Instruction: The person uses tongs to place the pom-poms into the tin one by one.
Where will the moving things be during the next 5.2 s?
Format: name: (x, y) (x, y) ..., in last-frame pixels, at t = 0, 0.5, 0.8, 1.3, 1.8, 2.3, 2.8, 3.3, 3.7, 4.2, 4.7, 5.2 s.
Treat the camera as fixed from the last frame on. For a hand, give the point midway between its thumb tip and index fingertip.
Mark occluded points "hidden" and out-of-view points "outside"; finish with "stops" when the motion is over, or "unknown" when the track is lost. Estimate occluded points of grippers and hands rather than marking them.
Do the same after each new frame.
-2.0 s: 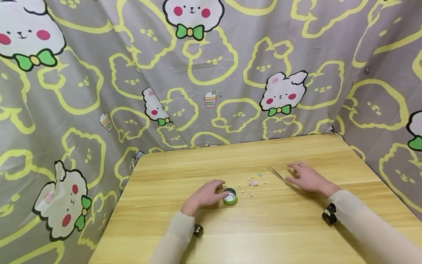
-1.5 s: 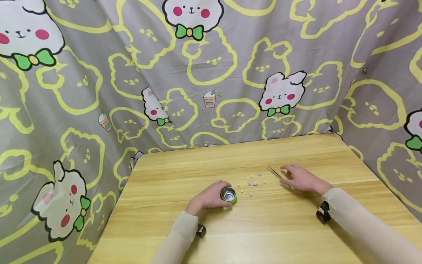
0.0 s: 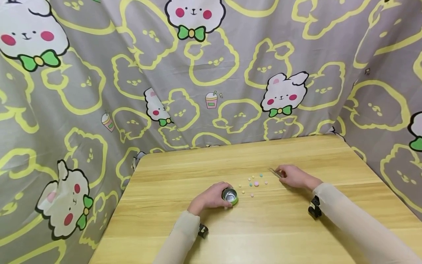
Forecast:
metal tongs: (279, 175) (281, 176) (282, 176) (278, 179) (277, 179) (277, 180) (274, 180) (270, 179) (267, 179) (257, 178) (249, 182) (243, 187)
small lilac pom-pom: (266, 183) (266, 183) (266, 183) (266, 183) (266, 183) (266, 182) (264, 182) (260, 182) (257, 181) (248, 181) (240, 185) (233, 191)
right hand: (279, 176) (283, 178) (284, 179) (279, 182) (278, 182) (278, 183) (275, 182) (272, 182) (268, 181) (259, 180) (251, 184) (245, 189)

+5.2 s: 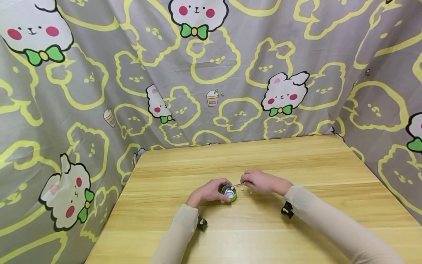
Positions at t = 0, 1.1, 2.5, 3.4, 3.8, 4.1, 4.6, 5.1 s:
metal tongs: (242, 184) (238, 186) (246, 178) (260, 171) (264, 169) (266, 170) (269, 169) (271, 168)
right hand: (244, 186) (239, 188) (247, 180) (260, 174) (264, 173) (266, 173) (270, 172) (273, 169)

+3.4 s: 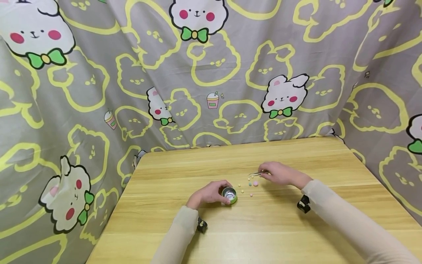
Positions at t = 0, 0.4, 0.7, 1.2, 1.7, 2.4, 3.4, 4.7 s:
metal tongs: (260, 173) (264, 171) (266, 172) (269, 171) (271, 170) (271, 173) stops
right hand: (260, 176) (264, 174) (267, 175) (270, 174) (274, 171) (272, 174) stops

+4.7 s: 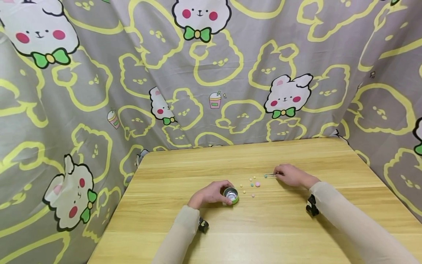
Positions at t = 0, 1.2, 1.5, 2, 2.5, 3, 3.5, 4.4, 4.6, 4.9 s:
metal tongs: (275, 175) (275, 174) (272, 176) (265, 176) (257, 180) (249, 185) (243, 190) (243, 188) (244, 188) (246, 185)
small teal pom-pom: (266, 176) (265, 177) (263, 177) (256, 178) (248, 182) (239, 187) (234, 193) hidden hidden hidden
right hand: (276, 177) (276, 177) (273, 177) (267, 178) (258, 182) (249, 187) (243, 191) (244, 190) (245, 189) (248, 187)

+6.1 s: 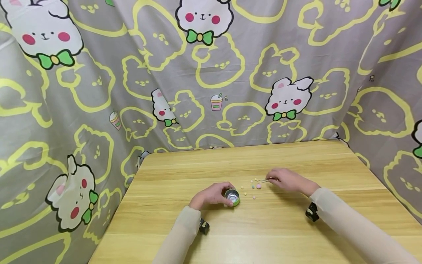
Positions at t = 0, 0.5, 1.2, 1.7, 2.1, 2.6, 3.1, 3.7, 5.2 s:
metal tongs: (268, 180) (269, 181) (269, 181) (267, 182) (267, 182) (268, 182) (269, 181) (264, 180) (246, 189)
large pink pom-pom: (259, 186) (259, 186) (259, 186) (259, 186) (259, 186) (259, 185) (259, 184) (254, 185) (236, 194)
right hand: (269, 182) (270, 183) (271, 183) (269, 183) (269, 184) (270, 184) (270, 183) (265, 183) (247, 191)

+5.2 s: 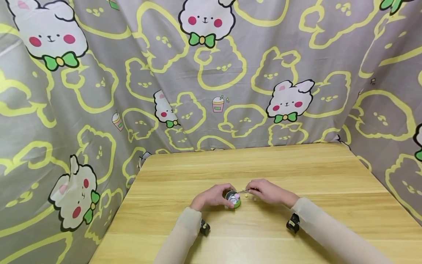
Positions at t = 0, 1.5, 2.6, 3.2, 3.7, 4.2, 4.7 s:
metal tongs: (247, 191) (248, 193) (263, 190) (265, 194) stops
right hand: (248, 193) (249, 195) (263, 193) stops

